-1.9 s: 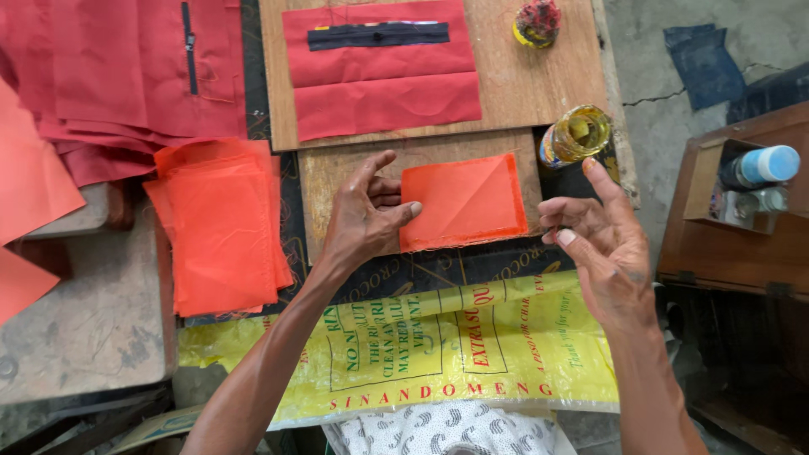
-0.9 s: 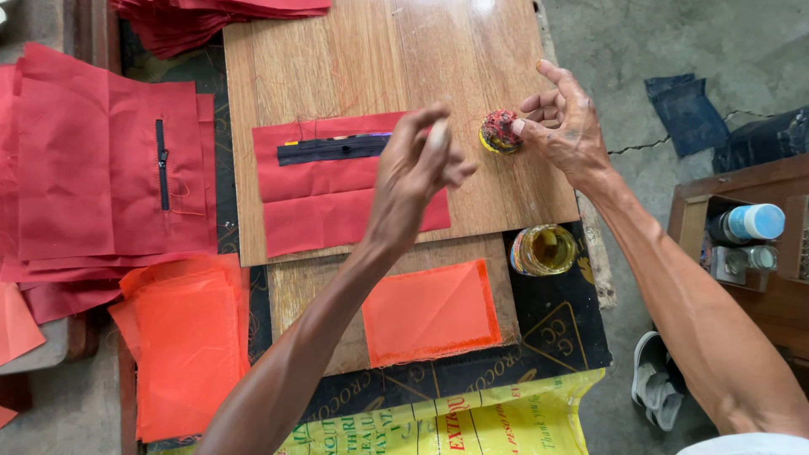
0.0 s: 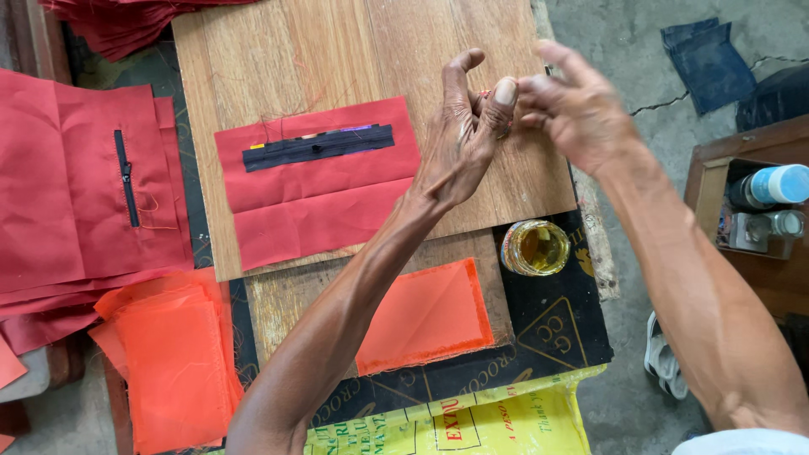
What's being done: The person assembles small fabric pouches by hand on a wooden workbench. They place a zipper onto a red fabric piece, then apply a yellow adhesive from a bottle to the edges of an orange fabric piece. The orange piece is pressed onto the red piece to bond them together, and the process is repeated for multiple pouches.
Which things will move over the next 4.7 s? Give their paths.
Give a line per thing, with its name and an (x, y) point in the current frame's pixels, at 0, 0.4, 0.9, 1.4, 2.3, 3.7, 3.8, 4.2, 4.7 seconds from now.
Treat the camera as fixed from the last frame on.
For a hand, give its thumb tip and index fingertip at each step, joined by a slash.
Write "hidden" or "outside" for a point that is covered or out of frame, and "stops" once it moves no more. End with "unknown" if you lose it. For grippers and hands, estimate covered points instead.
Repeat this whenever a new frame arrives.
orange rectangular fabric piece: (423, 316) (423, 316) (423, 316) (405, 343) (484, 384) (332, 275) (333, 264) (344, 199) (327, 240)
left hand: (507, 89)/(477, 54) (459, 99)/(450, 75) (354, 319)/(338, 279) (366, 357)/(344, 301) outside/(424, 354) (100, 174)/(214, 124) (123, 150)/(237, 115) (74, 141)/(224, 110) (266, 228)/(235, 183)
right hand: (538, 86)/(544, 48) (639, 131)/(653, 91) (571, 312)/(593, 278) (429, 370)/(454, 295) (496, 392)/(598, 361) (306, 252)/(305, 35) (323, 248)/(308, 57) (349, 141)/(337, 15) (353, 218)/(379, 122)

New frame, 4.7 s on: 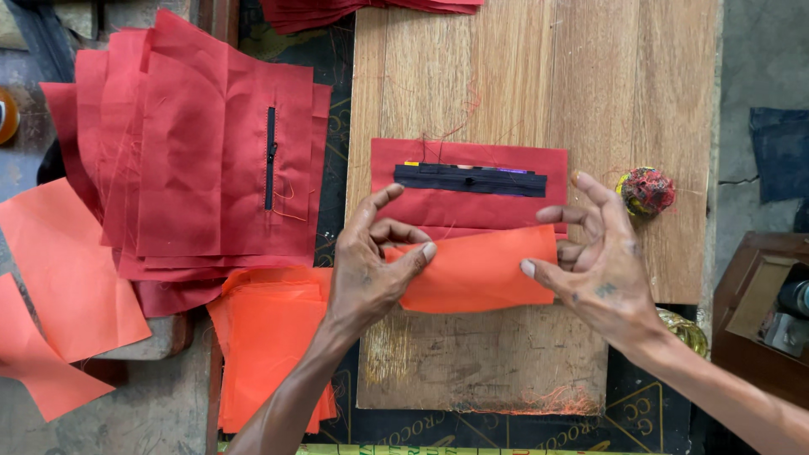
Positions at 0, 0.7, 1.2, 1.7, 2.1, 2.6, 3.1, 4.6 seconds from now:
orange rectangular fabric piece: (475, 269) (490, 266) (538, 342) (488, 291) (470, 214) (468, 202) stops
left hand: (430, 248)/(396, 187) (444, 259)/(432, 161) (426, 273)/(477, 242) (433, 276)/(415, 208) (421, 191)/(392, 138) (424, 175)/(400, 123) (423, 175)/(399, 124) (400, 189)/(399, 134)
right hand: (528, 266)/(579, 177) (547, 322)/(592, 194) (614, 352)/(685, 180) (566, 287)/(618, 174) (530, 220)/(588, 130) (527, 210)/(581, 124) (550, 204)/(574, 129) (552, 208)/(568, 136)

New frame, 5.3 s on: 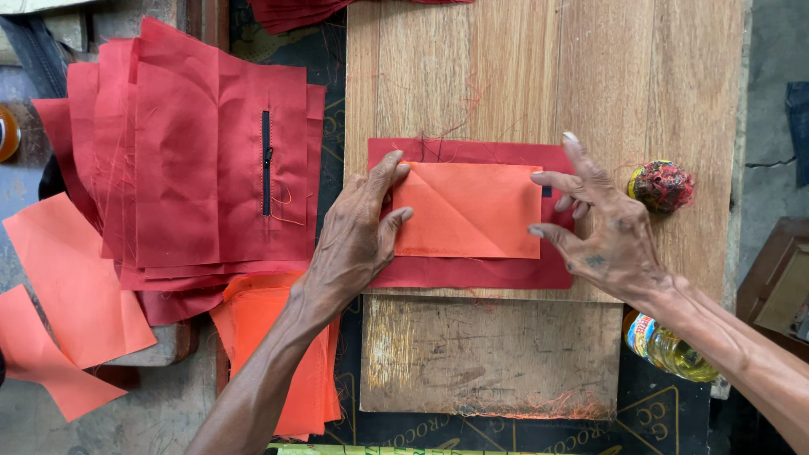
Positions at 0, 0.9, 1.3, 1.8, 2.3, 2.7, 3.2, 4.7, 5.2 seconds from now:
left hand: (405, 212)/(394, 151) (400, 242)/(385, 148) (485, 93)/(471, 29) (509, 81)/(508, 25) (551, 79)/(563, 24) (551, 87)/(598, 29) (515, 218)/(520, 143) (508, 260)/(516, 161) (510, 262)/(518, 159)
right hand: (535, 232)/(579, 135) (535, 256)/(571, 147) (534, 256)/(571, 145) (534, 253)/(574, 141) (534, 252)/(580, 139) (532, 252)/(587, 145) (538, 256)/(587, 141) (566, 97)/(615, 49) (579, 161)/(628, 116)

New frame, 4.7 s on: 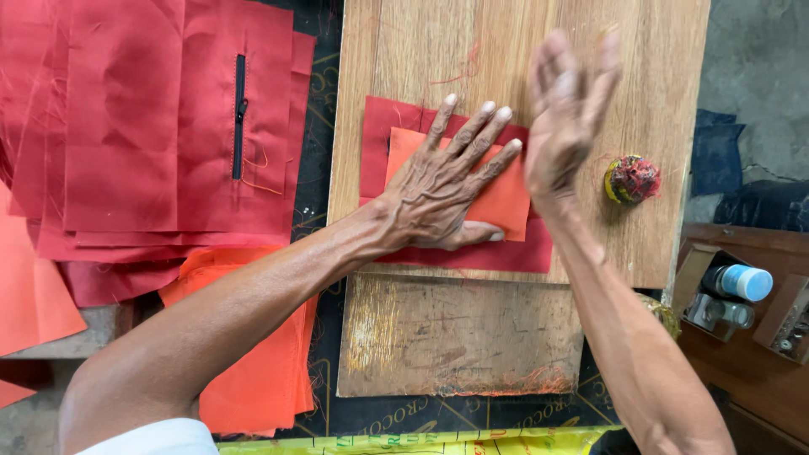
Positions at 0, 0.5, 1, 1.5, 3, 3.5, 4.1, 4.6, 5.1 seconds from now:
left hand: (503, 239)/(516, 140) (506, 240)/(517, 138) (504, 236)/(516, 137) (513, 242)/(539, 143) (476, 94)/(464, 28) (448, 139)/(419, 71) (470, 164)/(443, 86) (469, 172)/(445, 94) (462, 163)/(435, 86)
right hand: (570, 80)/(611, 41) (586, 142)/(627, 103) (566, 156)/(605, 119) (556, 152)/(599, 118) (594, 135)/(628, 98) (574, 121)/(604, 83) (573, 111)/(599, 79) (563, 93)/(600, 54) (553, 146)/(585, 111)

